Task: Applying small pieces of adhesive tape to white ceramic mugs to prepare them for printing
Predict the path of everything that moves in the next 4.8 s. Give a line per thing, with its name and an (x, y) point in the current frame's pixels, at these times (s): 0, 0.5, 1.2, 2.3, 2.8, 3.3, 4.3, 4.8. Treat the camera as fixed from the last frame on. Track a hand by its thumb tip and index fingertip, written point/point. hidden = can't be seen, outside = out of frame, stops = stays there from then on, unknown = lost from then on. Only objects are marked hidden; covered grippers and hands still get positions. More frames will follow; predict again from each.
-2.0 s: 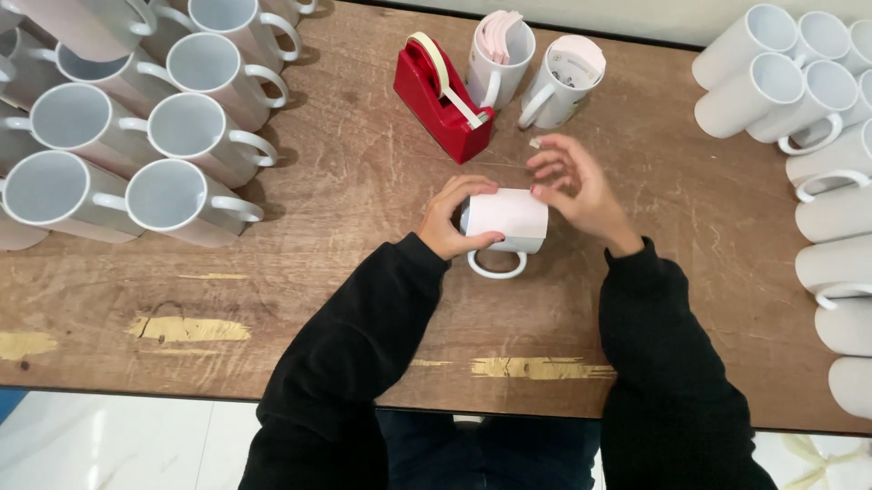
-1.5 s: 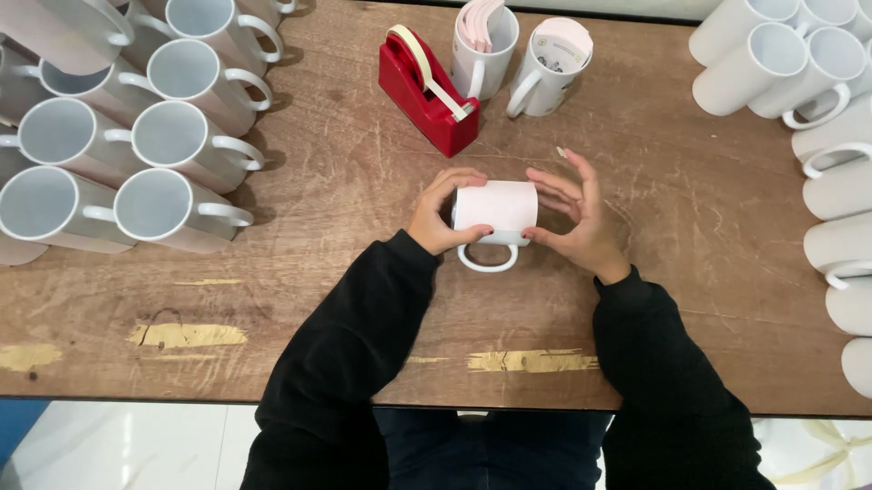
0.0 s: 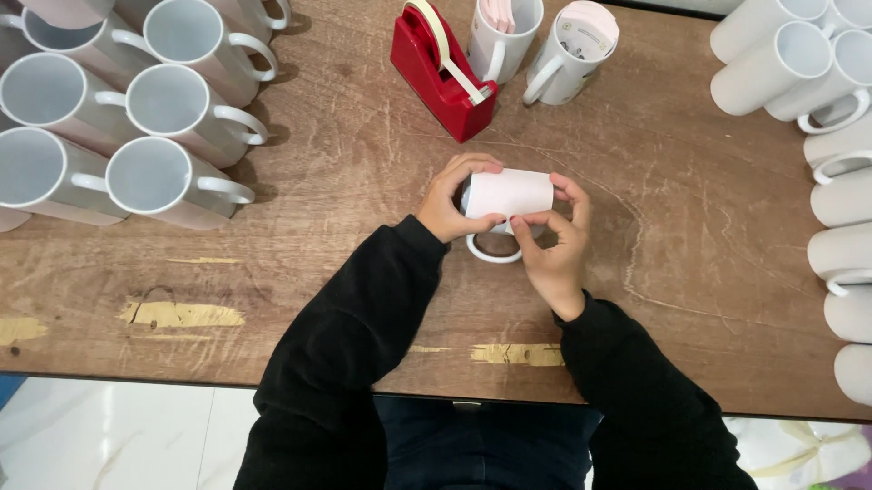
left hand: (506, 219)/(500, 172) (507, 220)/(501, 173) (510, 219)/(502, 172) (506, 220)/(500, 173) (507, 219)/(501, 172) (508, 218)/(501, 172) (511, 196)/(497, 199) (494, 203)/(492, 202)
right hand: (516, 216)/(521, 223) (512, 212)/(523, 225) (523, 224)/(529, 222) (514, 214)/(547, 207) (509, 211)/(545, 170) (502, 229)/(542, 174) (507, 239)/(539, 175) (544, 247)/(563, 179)

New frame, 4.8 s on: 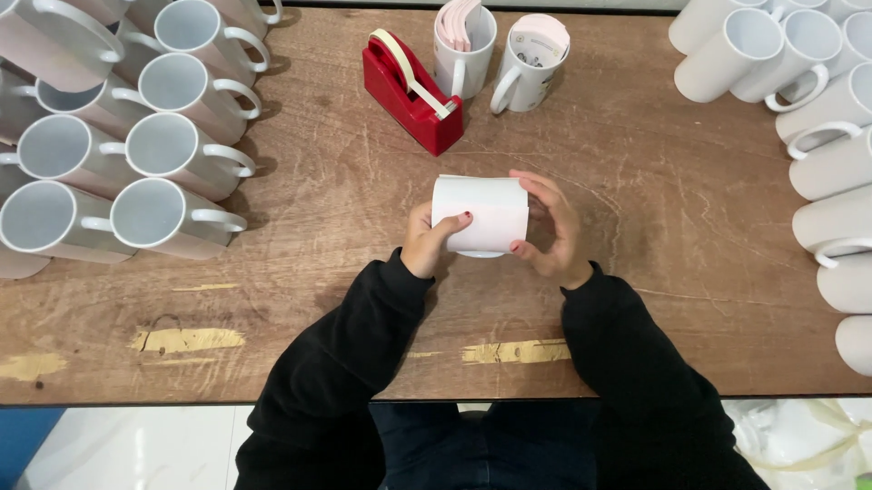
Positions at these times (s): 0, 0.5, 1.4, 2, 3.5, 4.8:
white mug wrapped in pale pink paper: (480, 215) (478, 218) (489, 227) (446, 193) (437, 190) (441, 201)
small piece of adhesive tape: hidden hidden hidden hidden (442, 108) (440, 198)
left hand: (468, 210)/(467, 210) (468, 216)/(463, 218) (478, 226)/(476, 224) (432, 187)/(430, 189) (426, 179)/(428, 178) (442, 191)/(441, 194)
right hand: (508, 246)/(521, 180) (513, 250)/(517, 183) (543, 243)/(532, 163) (515, 142)/(506, 125) (449, 118)/(448, 118) (450, 203)/(442, 187)

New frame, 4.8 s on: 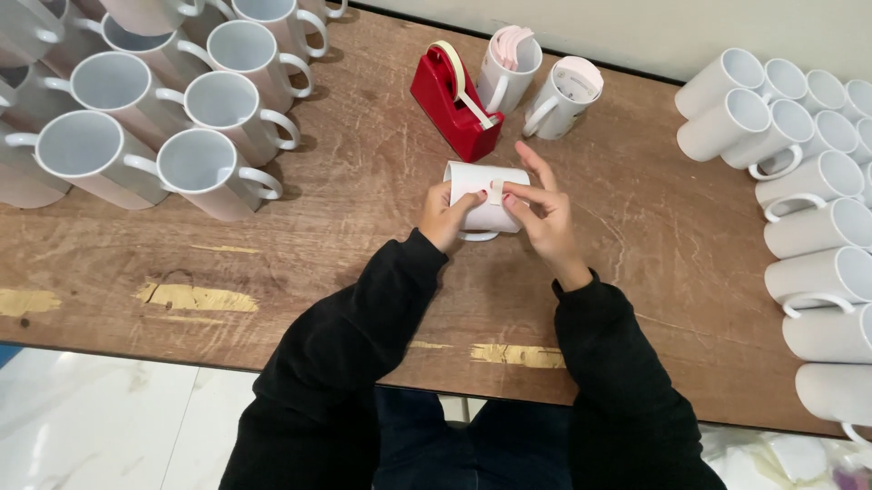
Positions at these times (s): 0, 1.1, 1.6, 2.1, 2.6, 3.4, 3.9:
white mug wrapped in pale pink paper: (486, 199) (490, 199) (491, 200) (496, 209) (464, 169) (190, 91) (58, 15)
left hand: (483, 192)/(480, 195) (484, 202)/(479, 205) (489, 205)/(483, 210) (494, 213)/(484, 217) (420, 145)/(451, 148) (206, 88)/(149, 54) (29, 74)/(3, 48)
right hand: (504, 198)/(499, 182) (494, 201)/(536, 163) (502, 188)/(541, 166) (508, 186)/(533, 178) (519, 216)/(539, 199) (253, 127)/(272, 136) (107, 24)/(128, 57)

